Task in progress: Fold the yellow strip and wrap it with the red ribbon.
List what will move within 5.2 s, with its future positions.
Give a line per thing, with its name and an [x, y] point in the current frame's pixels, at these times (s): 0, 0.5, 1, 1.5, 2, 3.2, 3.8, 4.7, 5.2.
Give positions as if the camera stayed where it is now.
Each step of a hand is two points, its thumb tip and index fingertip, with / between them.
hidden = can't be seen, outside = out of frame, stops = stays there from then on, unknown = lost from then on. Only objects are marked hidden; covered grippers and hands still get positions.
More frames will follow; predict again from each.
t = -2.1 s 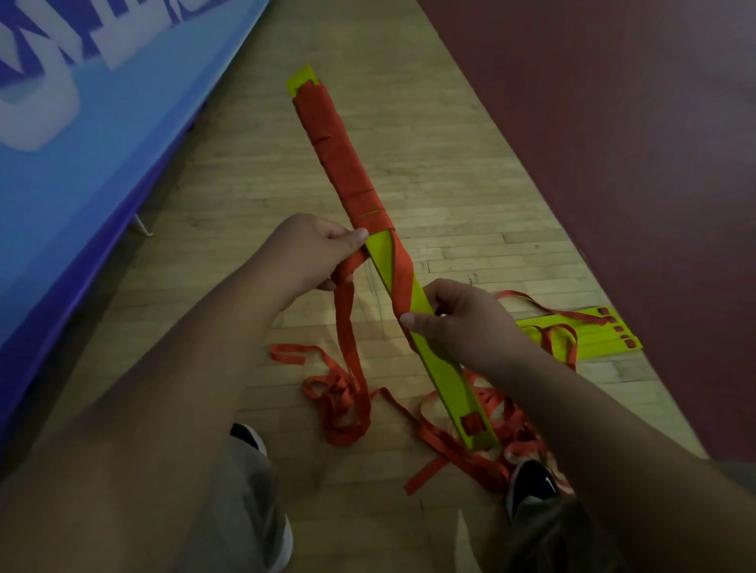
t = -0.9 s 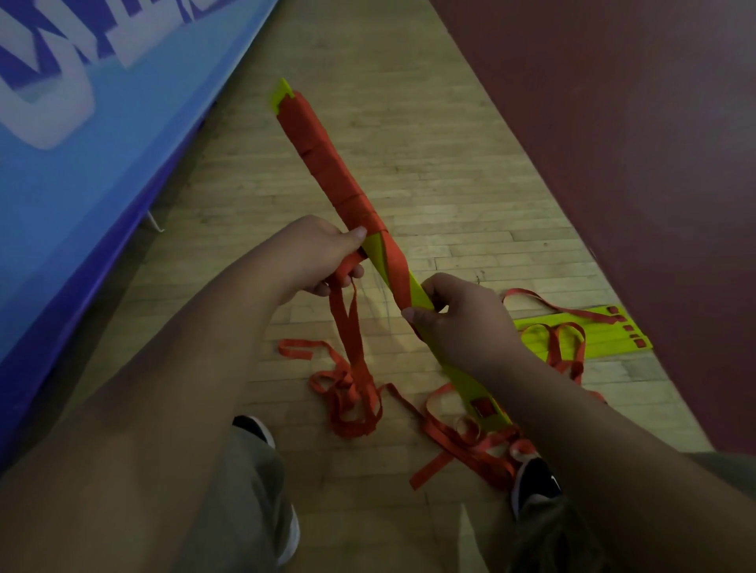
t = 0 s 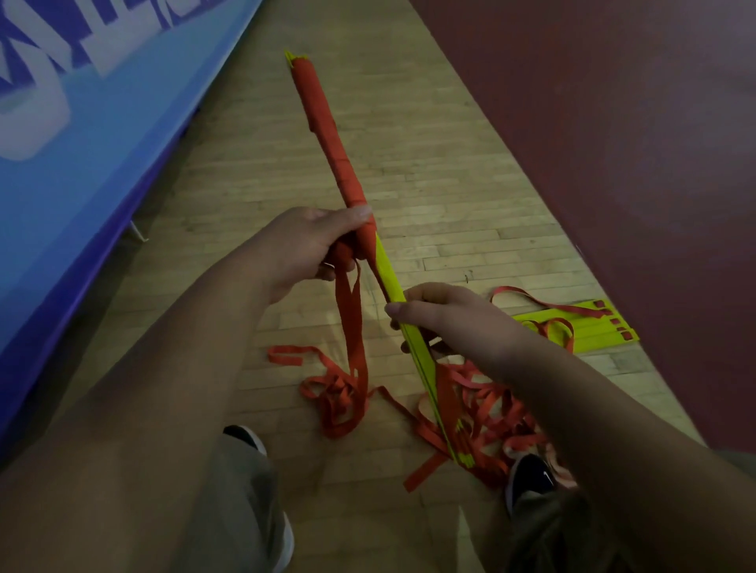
folded yellow strip bundle wrapped in red: [376, 252] [398, 285] [399, 260] [398, 268] [400, 267] [394, 266] [386, 263] [381, 244] [387, 229]
red ribbon: [353, 337] [347, 343] [361, 342] [361, 346] [360, 351] [352, 354] [359, 347] [336, 336] [356, 334]
left hand: [367, 207]/[372, 244] [369, 236]/[367, 265] [379, 237]/[382, 260] [377, 254]/[378, 281] [368, 273]/[379, 280] [381, 261]/[375, 285] [383, 226]/[376, 270] [366, 215]/[362, 270] [377, 219]/[377, 253]
right hand: [388, 302]/[392, 314] [392, 322]/[416, 332] [397, 321]/[423, 319] [400, 318]/[429, 309] [401, 312]/[436, 313] [399, 320]/[437, 320] [388, 316]/[394, 307] [386, 337]/[407, 320] [397, 326]/[420, 309]

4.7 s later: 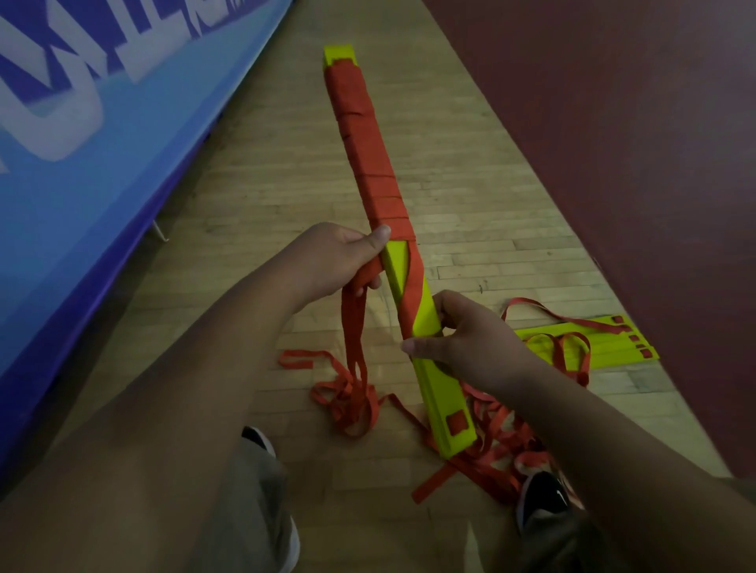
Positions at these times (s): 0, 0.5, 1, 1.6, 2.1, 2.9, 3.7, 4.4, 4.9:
folded yellow strip bundle wrapped in red: [400, 253] [407, 238] [409, 248] [404, 264] [398, 257] [413, 251] [411, 261] [400, 250] [396, 254]
red ribbon: [353, 343] [373, 341] [369, 341] [368, 347] [371, 346] [368, 344] [380, 348] [378, 341] [366, 339]
left hand: [387, 224]/[381, 278] [398, 228]/[396, 262] [406, 236]/[402, 262] [415, 244]/[398, 280] [402, 238]/[401, 269] [403, 253]/[404, 277] [425, 251]/[408, 288] [409, 240]/[403, 261] [401, 243]/[397, 262]
right hand: [403, 346]/[424, 329] [413, 335]/[437, 319] [413, 338]/[429, 337] [414, 340]/[420, 331] [410, 325]/[416, 336] [419, 338]/[429, 329] [418, 340]/[439, 330] [413, 323]/[411, 324] [415, 329]/[412, 331]

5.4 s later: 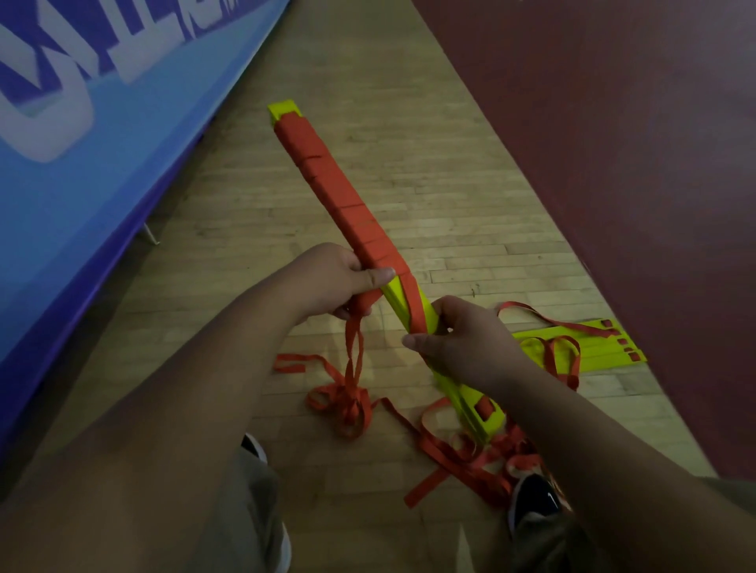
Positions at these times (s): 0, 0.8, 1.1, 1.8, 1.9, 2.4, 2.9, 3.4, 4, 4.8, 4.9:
folded yellow strip bundle wrapped in red: [391, 272] [411, 269] [411, 270] [405, 258] [405, 255] [396, 241] [382, 242] [383, 242] [398, 253] [404, 263] [403, 263]
red ribbon: [354, 357] [368, 353] [374, 351] [368, 334] [366, 332] [356, 334] [367, 342] [374, 346] [366, 349] stops
left hand: [392, 268]/[376, 292] [400, 264]/[400, 293] [406, 258]/[400, 292] [390, 236]/[392, 254] [389, 235]/[392, 252] [395, 234]/[390, 260] [402, 245]/[394, 272] [391, 267]/[395, 276] [398, 264]/[394, 285] [402, 266]/[392, 298] [408, 266]/[396, 300]
right hand: [404, 338]/[426, 331] [408, 333]/[435, 333] [403, 333]/[431, 332] [404, 311]/[396, 320] [407, 324]/[394, 322] [413, 328]/[406, 315] [409, 328]/[407, 304] [409, 334]/[418, 325] [405, 334]/[430, 333] [400, 344]/[437, 331] [400, 347]/[435, 332]

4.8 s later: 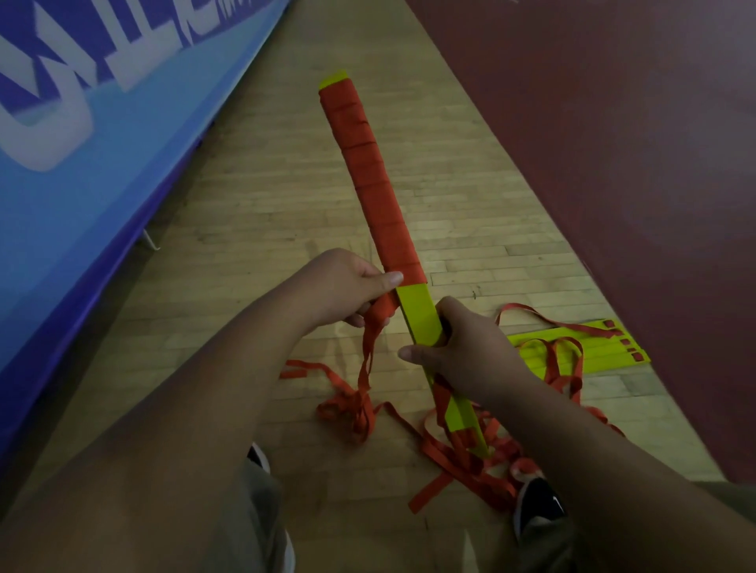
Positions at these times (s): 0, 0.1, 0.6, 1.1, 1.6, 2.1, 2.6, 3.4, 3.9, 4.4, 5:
folded yellow strip bundle wrapped in red: [404, 268] [403, 268] [397, 279] [386, 259] [386, 247] [400, 242] [396, 252] [390, 252] [389, 240] [380, 229] [384, 218]
red ribbon: [367, 357] [367, 355] [377, 359] [372, 353] [378, 356] [364, 347] [356, 353] [374, 348] [368, 344] [359, 347] [354, 346]
left hand: [402, 271]/[392, 303] [408, 271]/[396, 306] [416, 275]/[403, 302] [400, 264]/[398, 286] [394, 247]/[405, 268] [389, 235]/[389, 268] [386, 244]/[382, 283] [392, 248]/[398, 274] [381, 242]/[394, 262] [380, 251]/[387, 280] [381, 236]/[387, 271]
right hand: [401, 350]/[438, 336] [401, 353]/[436, 337] [395, 357]/[430, 343] [396, 335]/[398, 350] [412, 338]/[393, 342] [418, 320]/[407, 317] [413, 322]/[419, 324] [412, 321]/[415, 334] [426, 344]/[416, 340] [420, 343]/[436, 334] [419, 329]/[436, 317]

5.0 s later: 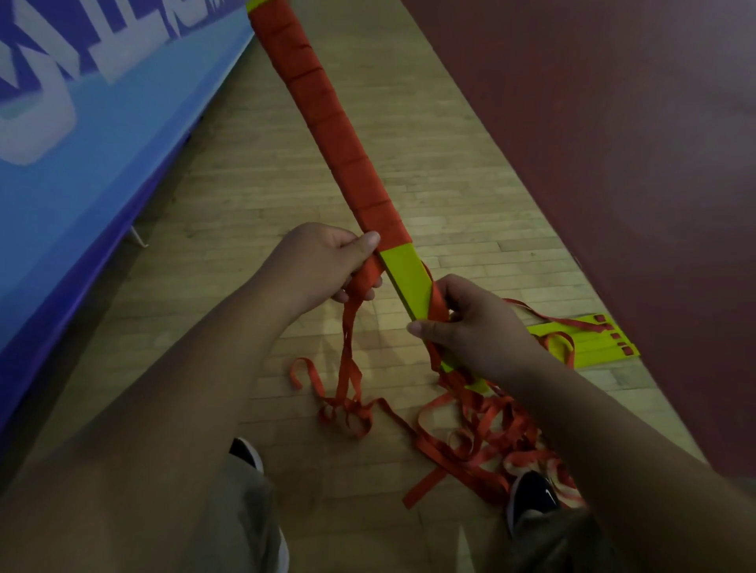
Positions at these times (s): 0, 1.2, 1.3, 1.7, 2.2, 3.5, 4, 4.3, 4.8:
folded yellow strip bundle wrapped in red: [377, 213] [373, 208] [371, 210] [363, 231] [367, 238] [379, 241] [393, 215] [389, 213] [387, 207]
red ribbon: [347, 343] [361, 337] [354, 335] [356, 347] [365, 353] [384, 351] [383, 353] [378, 352] [359, 347]
left hand: [374, 231]/[380, 267] [378, 219]/[387, 248] [373, 225]/[380, 247] [373, 256]/[376, 275] [376, 261]/[380, 289] [405, 261]/[402, 289] [393, 255]/[407, 270] [385, 248]/[401, 264] [390, 243]/[392, 267]
right hand: [413, 324]/[429, 313] [418, 324]/[410, 329] [418, 323]/[411, 326] [410, 335]/[425, 323] [415, 335]/[434, 315] [404, 338]/[424, 326] [422, 333]/[411, 331] [425, 334]/[401, 327] [419, 322]/[405, 301]

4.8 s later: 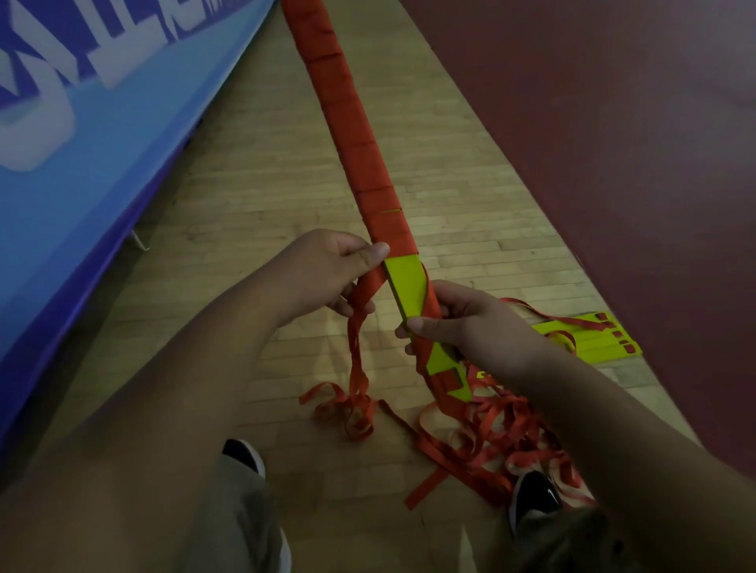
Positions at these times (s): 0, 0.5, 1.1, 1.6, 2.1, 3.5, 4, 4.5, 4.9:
folded yellow strip bundle wrapped in red: [382, 208] [361, 217] [434, 245] [448, 276] [448, 288] [465, 295] [449, 322] [449, 308] [447, 293]
red ribbon: [356, 348] [374, 355] [383, 379] [392, 385] [371, 385] [365, 375] [338, 406] [365, 411] [378, 413]
left hand: [385, 244]/[388, 268] [398, 253]/[390, 276] [428, 334]/[420, 335] [447, 334]/[430, 339] [445, 329]/[415, 348] [412, 344]/[400, 350] [420, 393]/[398, 360] [422, 369]/[419, 362] [431, 359]/[430, 351]
right hand: [416, 323]/[401, 301] [389, 333]/[383, 302] [439, 260]/[434, 241] [454, 261]/[440, 260] [455, 258]/[446, 259] [446, 277]/[468, 277] [463, 285]/[473, 288] [455, 280]/[448, 287] [443, 282]/[436, 286]

